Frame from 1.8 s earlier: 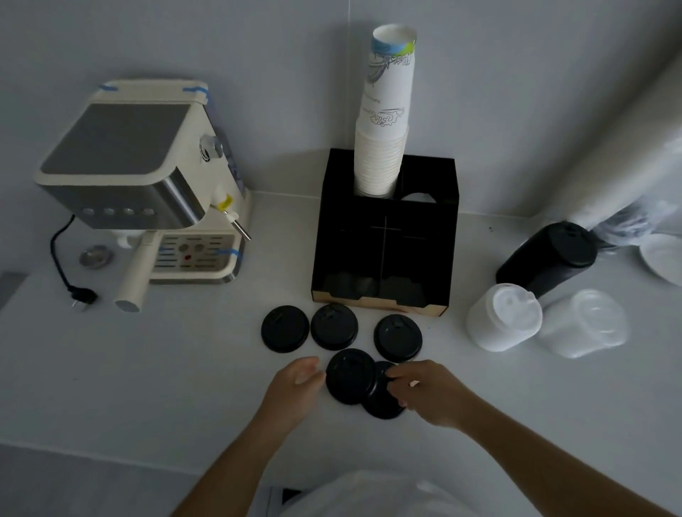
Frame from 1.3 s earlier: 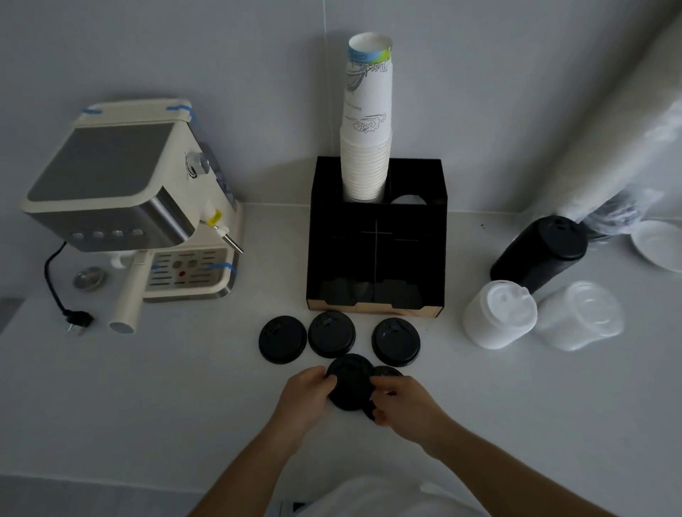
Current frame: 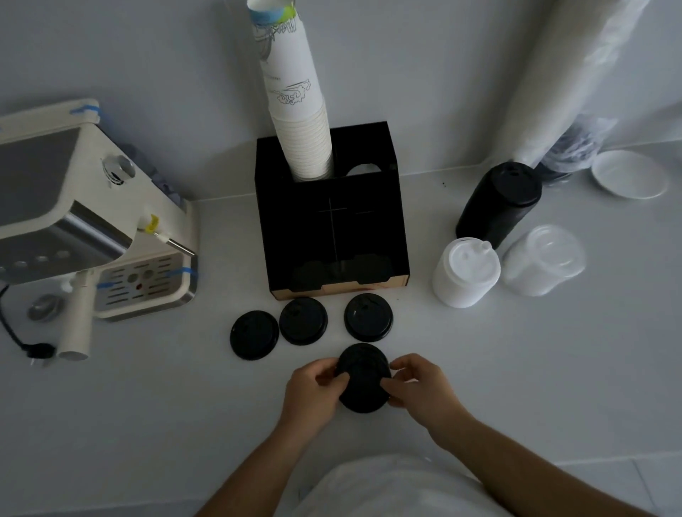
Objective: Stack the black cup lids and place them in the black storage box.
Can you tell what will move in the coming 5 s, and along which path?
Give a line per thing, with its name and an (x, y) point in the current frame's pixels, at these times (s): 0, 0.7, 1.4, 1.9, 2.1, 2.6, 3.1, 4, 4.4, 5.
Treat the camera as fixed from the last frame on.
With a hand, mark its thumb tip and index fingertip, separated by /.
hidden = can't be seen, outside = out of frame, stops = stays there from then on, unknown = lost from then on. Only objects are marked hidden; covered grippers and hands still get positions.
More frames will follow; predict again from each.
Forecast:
black cup lid: (363, 382) (361, 371) (363, 381) (366, 368) (367, 353) (368, 317) (368, 316) (319, 333) (296, 322) (299, 326)
left hand: (345, 374)/(343, 358) (344, 363)/(339, 352) (347, 374)/(340, 365) (346, 364)/(341, 355) (348, 352)/(340, 340) (354, 327)/(345, 343) (352, 323)/(350, 338) (304, 342)/(295, 335) (281, 331)/(274, 328) (284, 336)/(285, 339)
right hand: (383, 384)/(389, 375) (383, 374)/(386, 368) (386, 375)/(381, 372) (386, 359)/(385, 348) (386, 345)/(385, 332) (389, 305)/(389, 295) (390, 307)/(389, 299) (338, 322)/(335, 310) (318, 315)/(309, 303) (320, 322)/(313, 308)

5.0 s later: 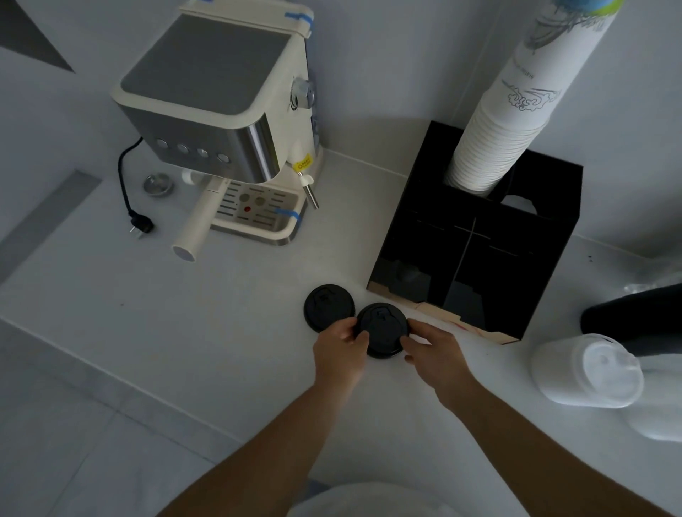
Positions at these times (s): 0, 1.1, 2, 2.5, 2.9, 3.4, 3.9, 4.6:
black cup lid: (382, 329) (384, 342) (336, 311) (331, 309) (332, 311) (333, 315) (391, 315) (487, 299)
left hand: (364, 332)/(360, 333) (370, 345)/(365, 334) (316, 321)/(308, 311) (311, 318)/(308, 309) (312, 314)/(309, 305) (312, 317)/(306, 303) (371, 313)/(369, 301) (484, 297)/(469, 278)
right hand: (405, 337)/(401, 318) (404, 337)/(404, 331) (351, 303)/(348, 292) (344, 301)/(341, 288) (344, 304)/(343, 294) (346, 314)/(352, 299) (414, 323)/(421, 305) (519, 303)/(521, 288)

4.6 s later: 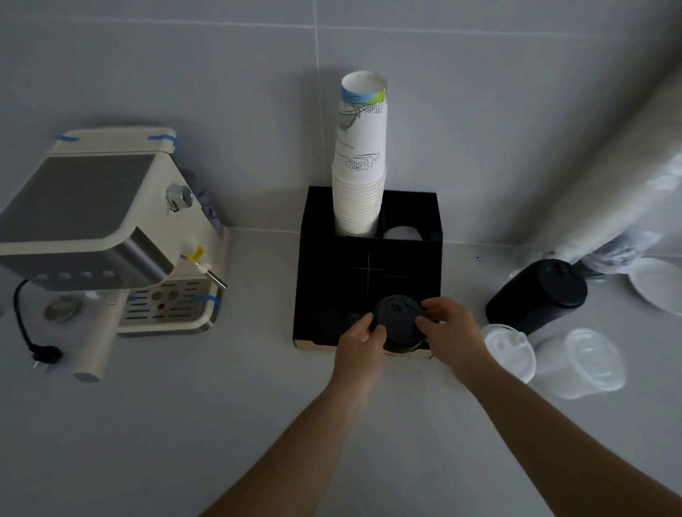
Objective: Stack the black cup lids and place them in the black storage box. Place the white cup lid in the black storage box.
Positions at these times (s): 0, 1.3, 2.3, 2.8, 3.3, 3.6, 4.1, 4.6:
stack of white cup lids: (508, 353) (508, 353) (508, 353) (508, 353) (495, 359) stops
left hand: (384, 326)/(373, 311) (382, 270)/(385, 301) (365, 347)/(386, 355) (443, 360)/(449, 368) (504, 347)/(488, 340) (498, 340)/(508, 338) (495, 339)/(491, 340) (496, 350)/(492, 341)
right hand: (419, 320)/(418, 306) (418, 274)/(403, 303) (530, 352)/(497, 353) (579, 391)/(556, 387) (527, 358)/(520, 349) (514, 350)/(507, 341) (516, 353)/(504, 349) (528, 354)/(514, 341)

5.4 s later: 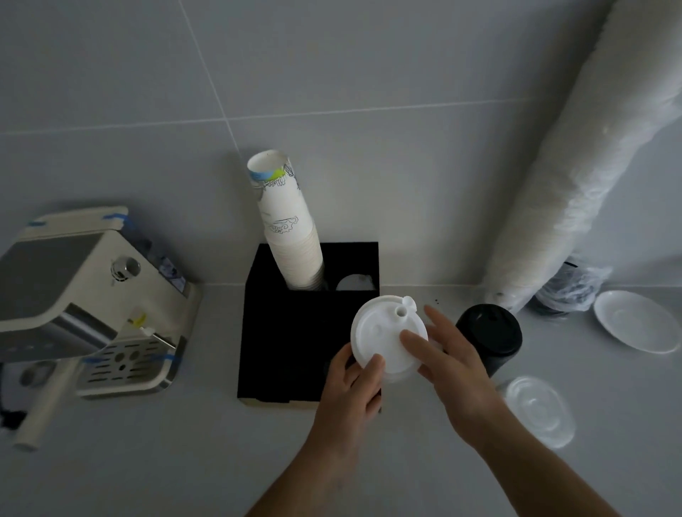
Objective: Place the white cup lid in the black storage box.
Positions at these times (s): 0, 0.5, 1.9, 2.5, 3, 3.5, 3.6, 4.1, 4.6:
stack of white cup lids: (388, 337) (351, 258) (352, 258) (351, 267) stops
left hand: (385, 362)/(372, 336) (343, 274)/(332, 261) (343, 251)/(340, 258) (353, 271)/(337, 263) (355, 282)/(347, 275) (348, 283)/(338, 266) (345, 283)/(333, 264) (348, 335)/(356, 326) (430, 412)/(438, 409)
right hand: (407, 332)/(420, 297) (360, 246)/(362, 223) (363, 244)/(367, 239) (364, 261)/(369, 247) (366, 267)/(365, 255) (363, 269)/(372, 250) (373, 269)/(383, 257) (487, 307)/(474, 298) (613, 399)/(600, 389)

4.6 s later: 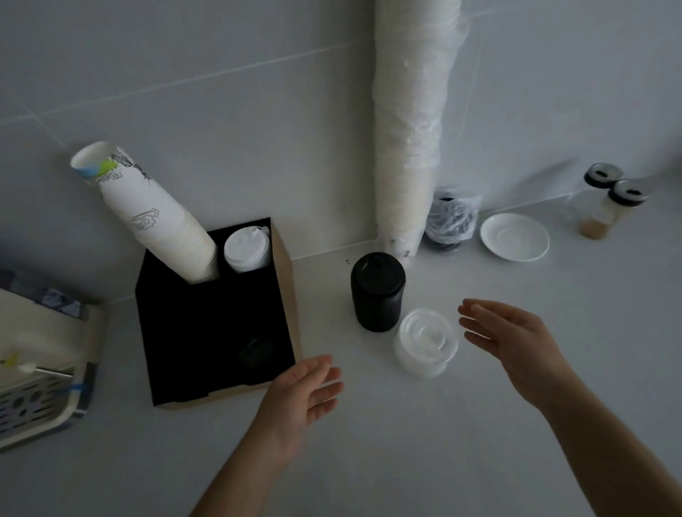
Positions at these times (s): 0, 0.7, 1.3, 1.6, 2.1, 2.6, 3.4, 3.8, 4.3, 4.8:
stack of translucent cup lids: (426, 341) (425, 346) (424, 349) (424, 352) (396, 362) (327, 371) (198, 363) (182, 356) (198, 359) (188, 357)
left hand: (325, 366)/(335, 362) (426, 342)/(400, 336) (418, 344)/(413, 341) (409, 344)/(401, 343) (374, 366)/(367, 358) (280, 394)/(286, 375) (151, 393)/(161, 379) (136, 374)/(162, 369) (155, 368)/(175, 380) (156, 375)/(171, 374)
right hand: (474, 312)/(464, 306) (435, 326)/(436, 317) (431, 330)/(431, 327) (436, 337)/(435, 338) (405, 355)/(405, 351) (320, 372)/(331, 356) (162, 357)/(183, 348) (148, 348)/(159, 338) (177, 348)/(181, 335) (174, 344)/(183, 334)

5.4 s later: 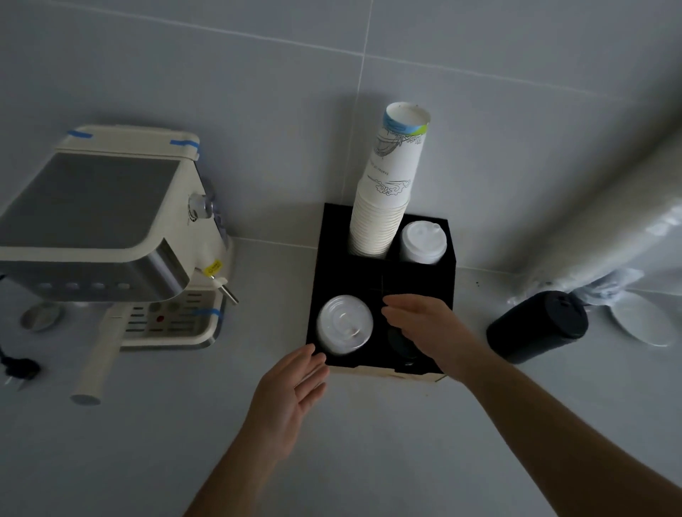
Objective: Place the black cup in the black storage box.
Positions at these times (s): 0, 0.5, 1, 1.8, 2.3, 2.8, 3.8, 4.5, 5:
black cup with lid: (538, 326) (538, 326) (538, 326) (537, 325) (523, 325) (520, 325) (526, 329) (537, 342) (526, 355)
left hand: (309, 355)/(316, 346) (370, 364)/(383, 357) (473, 362)/(482, 358) (565, 305)/(525, 300) (540, 308)/(523, 310) (551, 308)/(508, 321) (521, 309)/(499, 328) (522, 331)/(523, 351) (500, 358)/(489, 369)
right hand: (384, 312)/(381, 301) (509, 346)/(497, 339) (629, 366)/(605, 355) (577, 309)/(565, 302) (554, 309)/(542, 307) (553, 312)/(535, 312) (575, 318)/(551, 317) (586, 330)/(572, 323) (584, 343)/(566, 332)

